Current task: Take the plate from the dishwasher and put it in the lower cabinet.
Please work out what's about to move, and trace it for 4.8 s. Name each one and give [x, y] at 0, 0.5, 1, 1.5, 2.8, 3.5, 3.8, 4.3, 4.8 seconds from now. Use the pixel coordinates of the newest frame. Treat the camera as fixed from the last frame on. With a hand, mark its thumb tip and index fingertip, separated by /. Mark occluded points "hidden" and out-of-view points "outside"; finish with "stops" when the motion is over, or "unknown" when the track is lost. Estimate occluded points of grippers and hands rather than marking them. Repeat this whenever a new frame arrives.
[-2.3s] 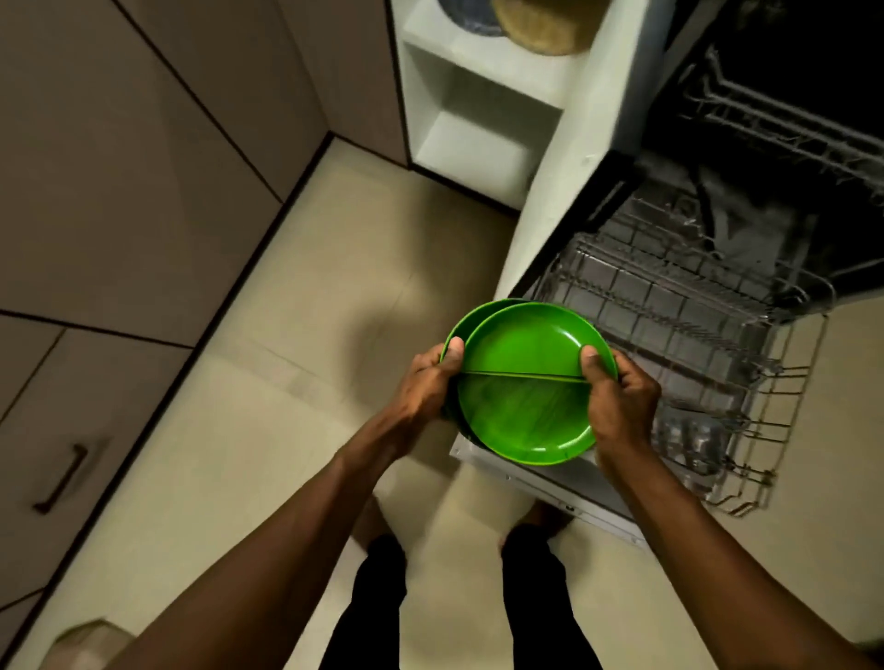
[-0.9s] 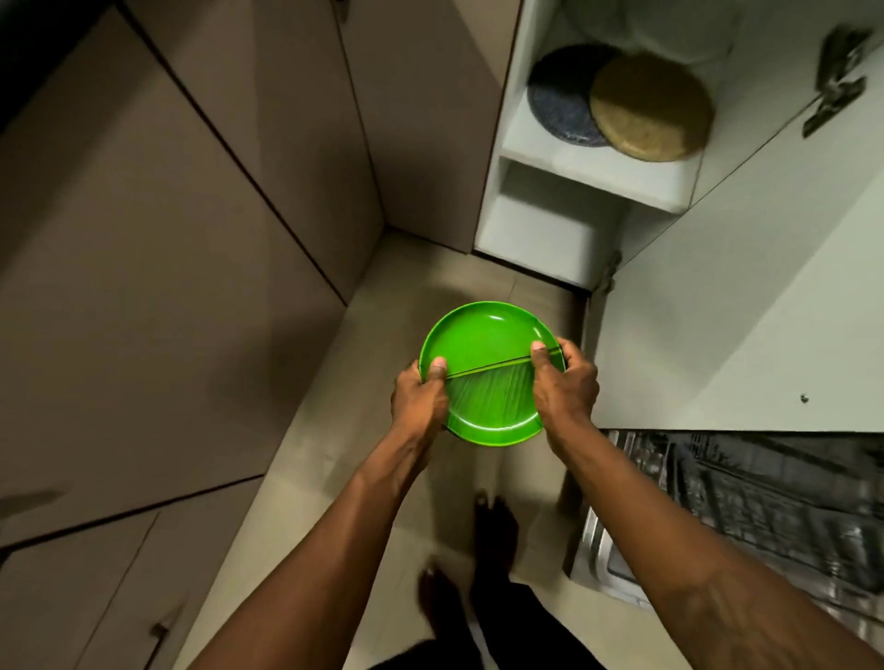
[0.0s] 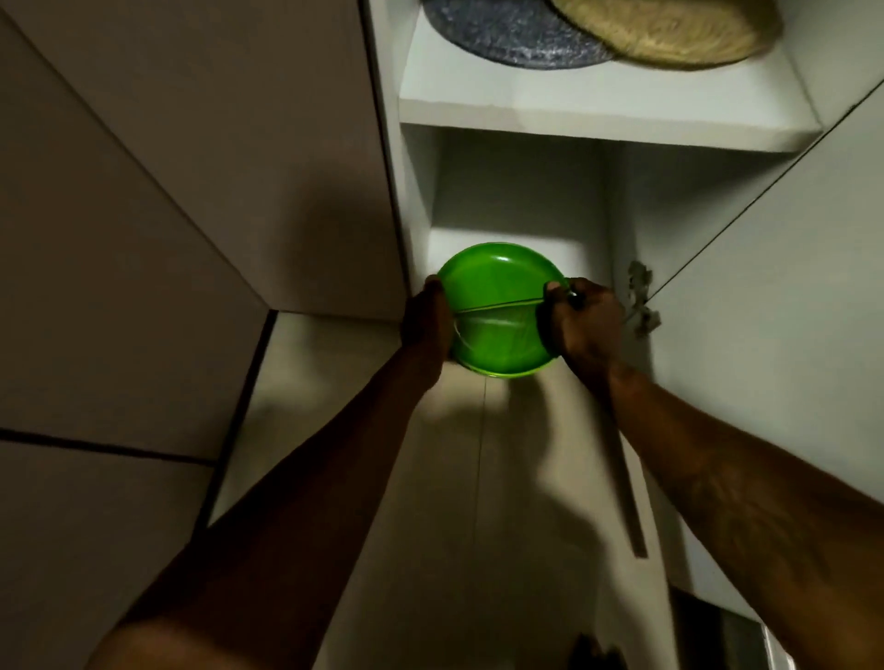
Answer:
green plastic plate: [500, 308] [508, 263] [542, 232] [584, 203] [556, 258] stops
green plastic plate: hidden [499, 302] [476, 236] [518, 234] [477, 256] [477, 254] [476, 253] [477, 260] [476, 263]
left hand: [427, 278]/[441, 296] [458, 242]/[458, 253] [465, 244]/[466, 243] [491, 256]/[512, 215] [481, 298]/[478, 269] [480, 296]/[479, 266] [479, 297]/[478, 272] [478, 299]/[471, 280] [475, 303]/[469, 283]
right hand: [556, 281]/[553, 307] [550, 256]/[550, 275] [581, 245]/[574, 246] [593, 235]/[628, 205] [553, 300]/[550, 258] [545, 292]/[558, 261] [542, 305]/[546, 271] [552, 303]/[549, 267] [550, 305]/[548, 271]

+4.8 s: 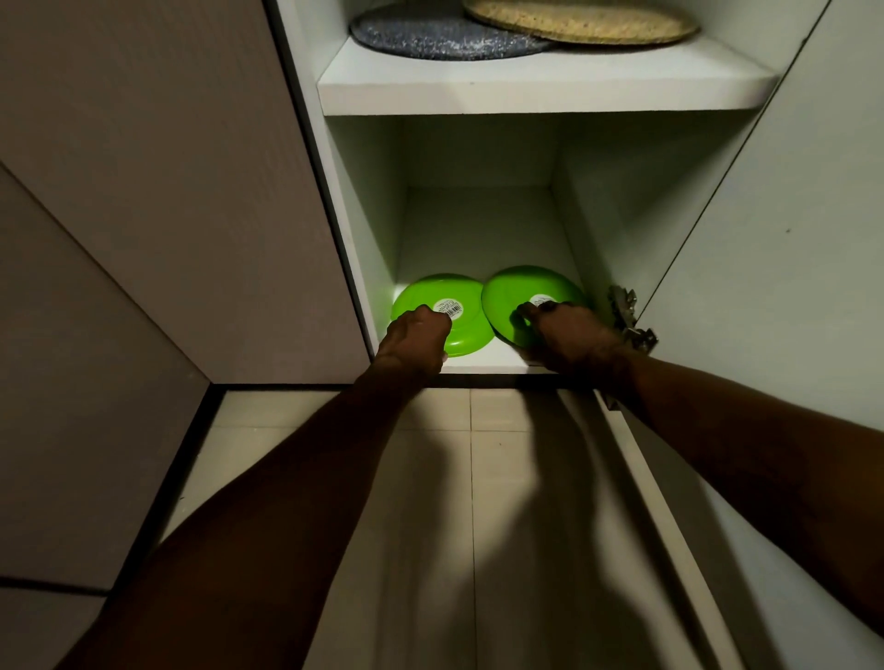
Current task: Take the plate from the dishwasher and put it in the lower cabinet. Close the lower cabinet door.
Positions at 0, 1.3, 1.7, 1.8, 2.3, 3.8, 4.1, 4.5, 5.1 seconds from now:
left hand: [444, 353]/[435, 332] [471, 215]/[451, 219] [471, 19]/outside [475, 22]/[455, 27] [476, 30]/[453, 63] outside unknown
right hand: [530, 348]/[522, 312] [502, 222]/[519, 227] [549, 45]/[569, 29] [559, 45]/[583, 9] [563, 39]/[591, 23] outside unknown

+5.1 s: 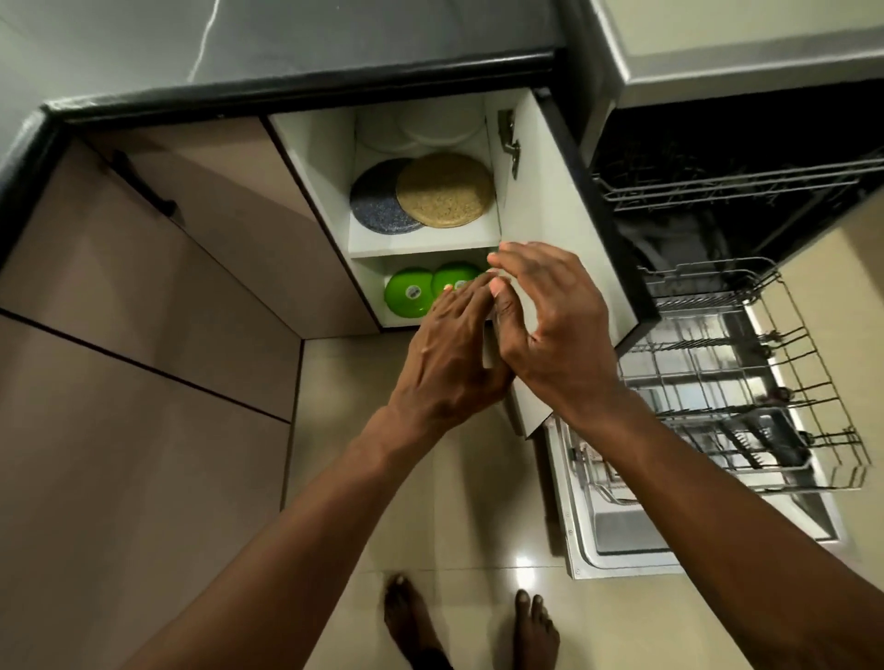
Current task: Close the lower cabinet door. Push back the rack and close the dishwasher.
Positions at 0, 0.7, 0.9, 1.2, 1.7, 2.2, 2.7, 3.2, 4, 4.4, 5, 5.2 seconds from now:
cabinet door: [559, 235] [550, 221] [550, 224] [529, 246] [480, 231] [478, 209] [479, 203] [485, 199] [445, 270] stops
left hand: [510, 346]/[498, 278] [611, 333]/[627, 251] [596, 336]/[610, 256] [515, 337]/[518, 259] [323, 243]/[328, 207] [290, 197]/[301, 173] [280, 165]/[294, 141] [274, 163]/[293, 148] [408, 331]/[408, 298] [598, 423]/[588, 400] [731, 470]/[724, 465] [745, 476]/[734, 477]
right hand: [506, 281]/[503, 252] [644, 267]/[638, 237] [633, 271]/[626, 237] [548, 290]/[540, 256] [341, 260]/[342, 259] [306, 206]/[308, 221] [292, 162]/[292, 179] [291, 150]/[295, 167] [424, 308]/[429, 293] [629, 405]/[622, 388] [785, 456]/[765, 440] [780, 474]/[765, 463]

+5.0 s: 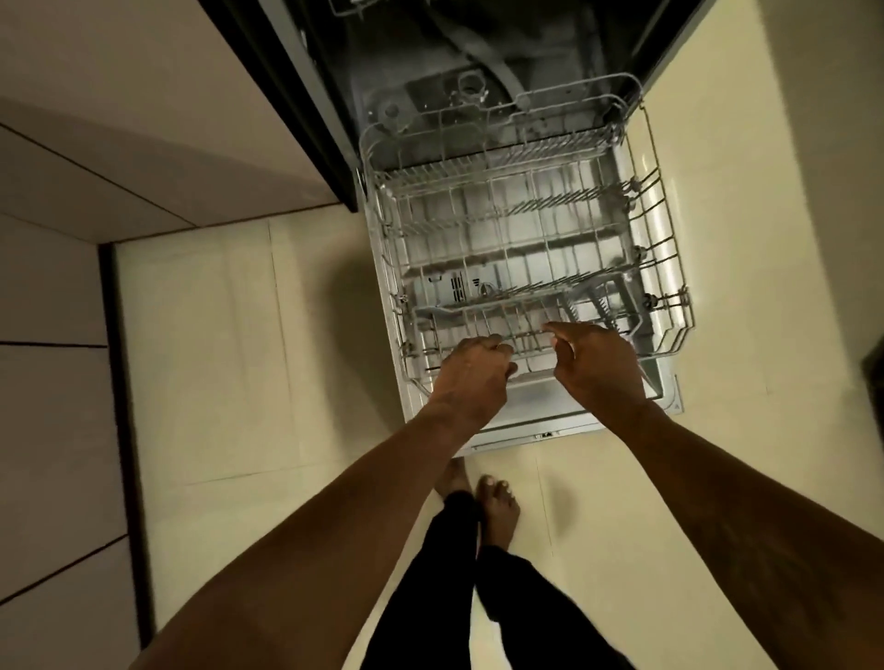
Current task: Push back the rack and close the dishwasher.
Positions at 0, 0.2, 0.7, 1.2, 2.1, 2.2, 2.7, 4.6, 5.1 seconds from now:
wire dishwasher rack: [522, 242] [522, 242] [512, 244] [504, 197] [485, 93] [485, 89] [488, 78] hidden hidden
left hand: [507, 361]/[506, 356] [531, 364]/[525, 364] [543, 370]/[553, 365] [527, 323]/[539, 318] [492, 140]/[499, 132] [494, 126]/[498, 121] [490, 79]/[494, 95] unknown
right hand: [560, 340]/[545, 324] [564, 357]/[553, 347] [597, 364]/[577, 362] [596, 317]/[570, 309] [552, 138]/[525, 128] [550, 128]/[522, 116] [540, 79]/[515, 63] unknown

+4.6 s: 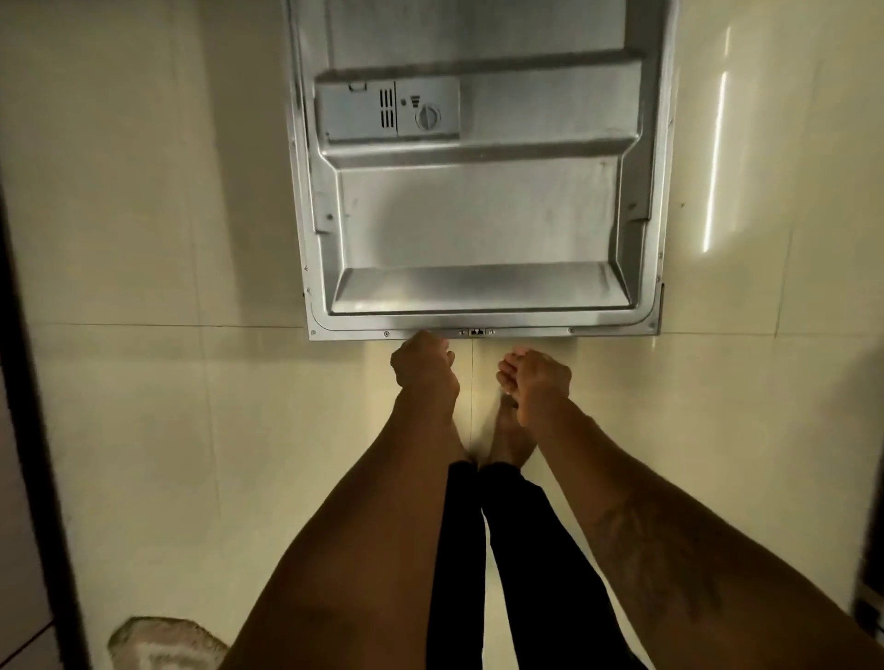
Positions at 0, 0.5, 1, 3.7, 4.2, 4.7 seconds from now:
steel dishwasher door: [481, 145] [477, 164] [477, 146] hidden hidden outside

